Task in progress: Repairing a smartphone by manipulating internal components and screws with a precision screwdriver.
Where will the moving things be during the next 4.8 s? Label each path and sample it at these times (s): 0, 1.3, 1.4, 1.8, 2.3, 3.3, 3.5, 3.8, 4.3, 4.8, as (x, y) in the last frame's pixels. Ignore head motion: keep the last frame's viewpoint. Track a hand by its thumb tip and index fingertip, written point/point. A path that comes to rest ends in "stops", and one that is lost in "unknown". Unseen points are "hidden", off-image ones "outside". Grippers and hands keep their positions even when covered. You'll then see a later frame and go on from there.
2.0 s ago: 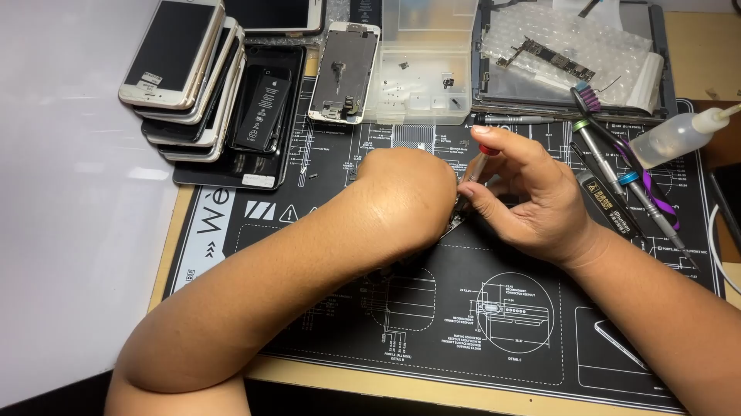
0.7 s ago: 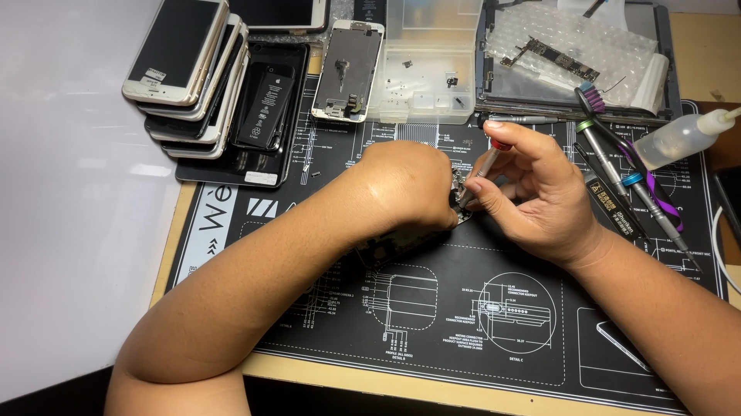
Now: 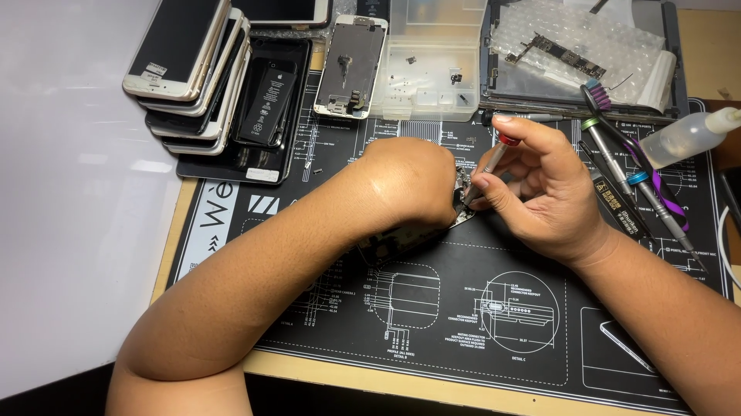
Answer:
precision screwdriver with red cap: (491, 164) (492, 164) (492, 164) (493, 160) (490, 162) (482, 188) (480, 191) stops
open silver smartphone housing: (417, 230) (417, 231) (418, 231) (417, 231) (419, 233) (446, 224) stops
left hand: (429, 209)/(420, 202) (436, 208)/(421, 203) (436, 208)/(422, 203) (433, 203)/(422, 202) (429, 211)/(423, 206) (431, 219)/(437, 214) (427, 223)/(431, 221) (421, 225)/(425, 219) (416, 228)/(422, 223) (418, 229)/(426, 217)
right hand: (477, 176)/(497, 115) (481, 174)/(503, 112) (481, 174)/(502, 113) (480, 172)/(501, 110) (473, 180)/(495, 115) (467, 199)/(490, 158) (467, 199)/(486, 162) (465, 208)/(482, 172) (469, 207)/(477, 177) (470, 205)/(479, 167)

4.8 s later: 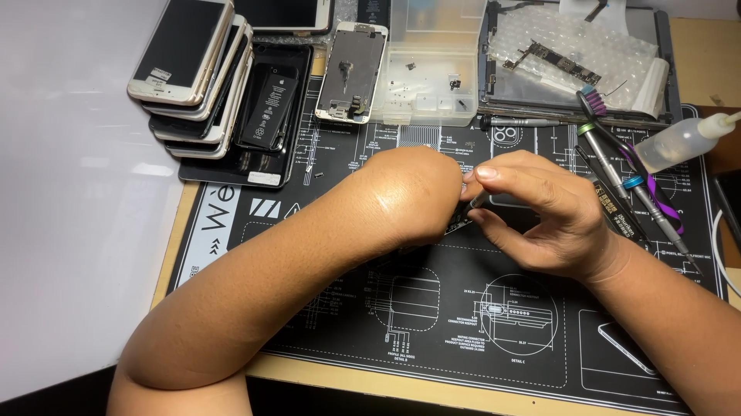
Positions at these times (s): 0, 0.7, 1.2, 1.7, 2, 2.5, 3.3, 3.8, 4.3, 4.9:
precision screwdriver with red cap: (478, 199) (480, 195) (482, 188) (483, 192) (483, 193) (481, 189) (595, 124) (566, 146) (557, 144) (550, 149)
open silver smartphone housing: (447, 225) (451, 224) (452, 224) (453, 223) (454, 222) (454, 224) (517, 144) (508, 169) (505, 175) (496, 184)
left hand: (419, 232)/(428, 221) (430, 224)/(432, 219) (430, 226)/(432, 218) (430, 228)/(433, 220) (429, 229)/(432, 220) (430, 228)/(434, 217) (525, 131)/(513, 149) (518, 107)/(516, 107) (496, 118)/(509, 122) (490, 136)/(504, 130)
right hand: (472, 209)/(481, 171) (481, 197)/(481, 172) (470, 198)/(487, 166) (485, 189)/(487, 170) (482, 194)/(487, 167) (473, 197)/(487, 168) (561, 119)/(556, 116) (535, 134)/(529, 133) (526, 135)/(526, 140) (522, 145)/(530, 149)

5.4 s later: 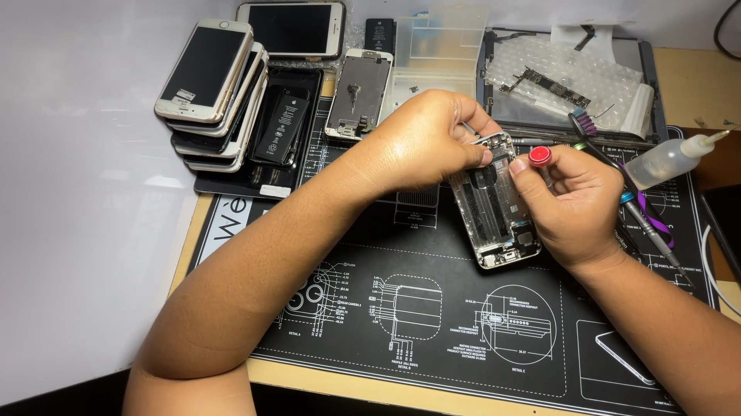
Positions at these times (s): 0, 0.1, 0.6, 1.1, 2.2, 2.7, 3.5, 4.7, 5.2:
precision screwdriver with red cap: (543, 169) (544, 170) (548, 175) (560, 173) (505, 218) (498, 219) (499, 215) (505, 208) (526, 187)
open silver smartphone housing: (494, 202) (493, 205) (495, 206) (505, 203) (509, 258) (504, 254) (503, 251) (493, 245) (503, 226)
left hand: (489, 159)/(498, 149) (488, 162)/(498, 152) (487, 149)/(499, 152) (493, 147)/(507, 151) (348, 155)/(363, 158) (347, 161)/(358, 163) (377, 197)/(392, 206) (303, 160)/(309, 169) (331, 173)/(339, 169)
right hand: (516, 162)/(520, 170) (520, 161)/(523, 178) (519, 165)/(518, 174) (528, 161)/(525, 170) (498, 225)/(496, 233) (492, 224)/(481, 217) (496, 218)/(486, 214) (484, 217)/(478, 209) (510, 200)/(496, 180)

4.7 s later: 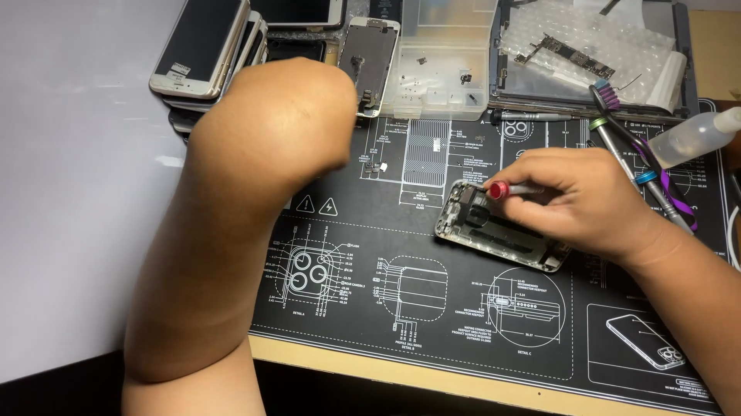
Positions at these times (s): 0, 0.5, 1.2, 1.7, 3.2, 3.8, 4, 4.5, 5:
precision screwdriver with red cap: (518, 190) (542, 167) (536, 166) (537, 164) (621, 127) (623, 129) (623, 134) (628, 151) (633, 164)
open silver smartphone housing: (504, 228) (515, 208) (519, 213) (519, 213) (543, 162) (540, 149) (536, 144) stops
left hand: (305, 138)/(312, 148) (335, 153)/(344, 148) (348, 154)/(353, 149) (344, 152)/(350, 148) (492, 102)/(494, 98) (517, 92)/(530, 75) (513, 89)/(528, 70) (518, 96)/(525, 85) (517, 93)/(527, 76)
right hand: (495, 199)/(489, 190) (524, 181)/(509, 159) (527, 176)/(501, 147) (527, 174)/(502, 147) (606, 134)/(596, 102) (594, 126)/(602, 98) (591, 122)/(605, 94) (590, 121)/(608, 98) (591, 123)/(610, 100)

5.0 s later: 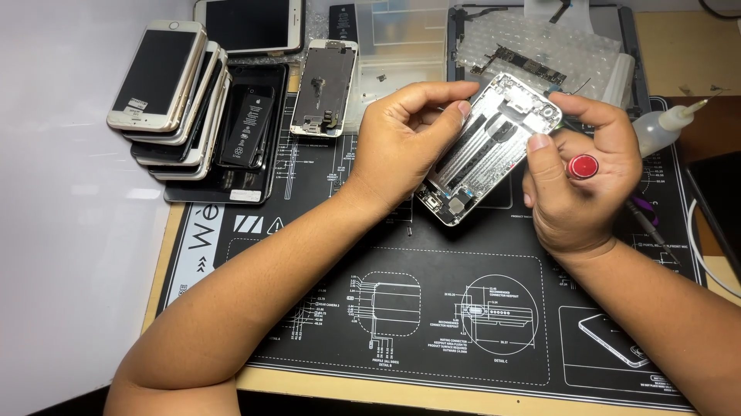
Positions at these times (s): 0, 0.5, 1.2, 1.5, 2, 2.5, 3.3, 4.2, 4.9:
precision screwdriver with red cap: (580, 169) (583, 163) (580, 165) (586, 160) (592, 166) (582, 144) (588, 142) (570, 144) (539, 145)
open silver smartphone housing: (489, 150) (491, 153) (488, 148) (488, 144) (479, 151) (477, 163) (482, 161) (473, 168) (456, 192)
left hand: (466, 107)/(474, 90) (467, 108)/(482, 90) (466, 99)/(470, 86) (469, 103)/(473, 87) (470, 110)/(475, 100) (478, 127)/(483, 117) (482, 131)/(482, 120) (471, 140)/(474, 135) (470, 165)/(474, 162)
right hand: (537, 132)/(553, 109) (543, 129)/(556, 105) (540, 131)/(560, 110) (543, 126)/(564, 112) (547, 136)/(550, 117) (530, 135)/(507, 120) (539, 128)/(514, 118) (521, 133)/(498, 122) (489, 149)/(495, 154)

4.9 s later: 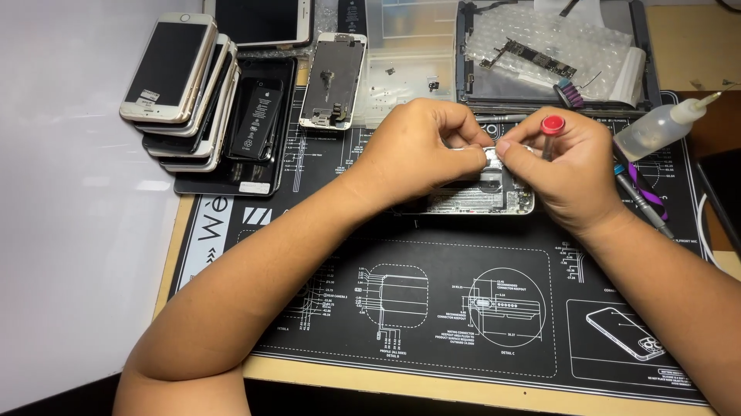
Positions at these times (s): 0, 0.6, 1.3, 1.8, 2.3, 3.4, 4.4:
precision screwdriver with red cap: (550, 139) (532, 141) (617, 124) (578, 172) (559, 174) (565, 179) (565, 181)
open silver smartphone housing: (465, 185) (466, 189) (451, 186) (449, 206) (452, 212) stops
left hand: (480, 158)/(485, 155) (485, 161)/(484, 158) (470, 157)/(479, 162) (469, 174)/(472, 185) (472, 179)/(472, 189) stops
right hand: (499, 142)/(505, 148) (493, 155)/(501, 154) (625, 119)/(583, 108) (581, 166)/(559, 163) (556, 165)/(539, 171) (560, 176)/(538, 172) (562, 178)/(541, 176)

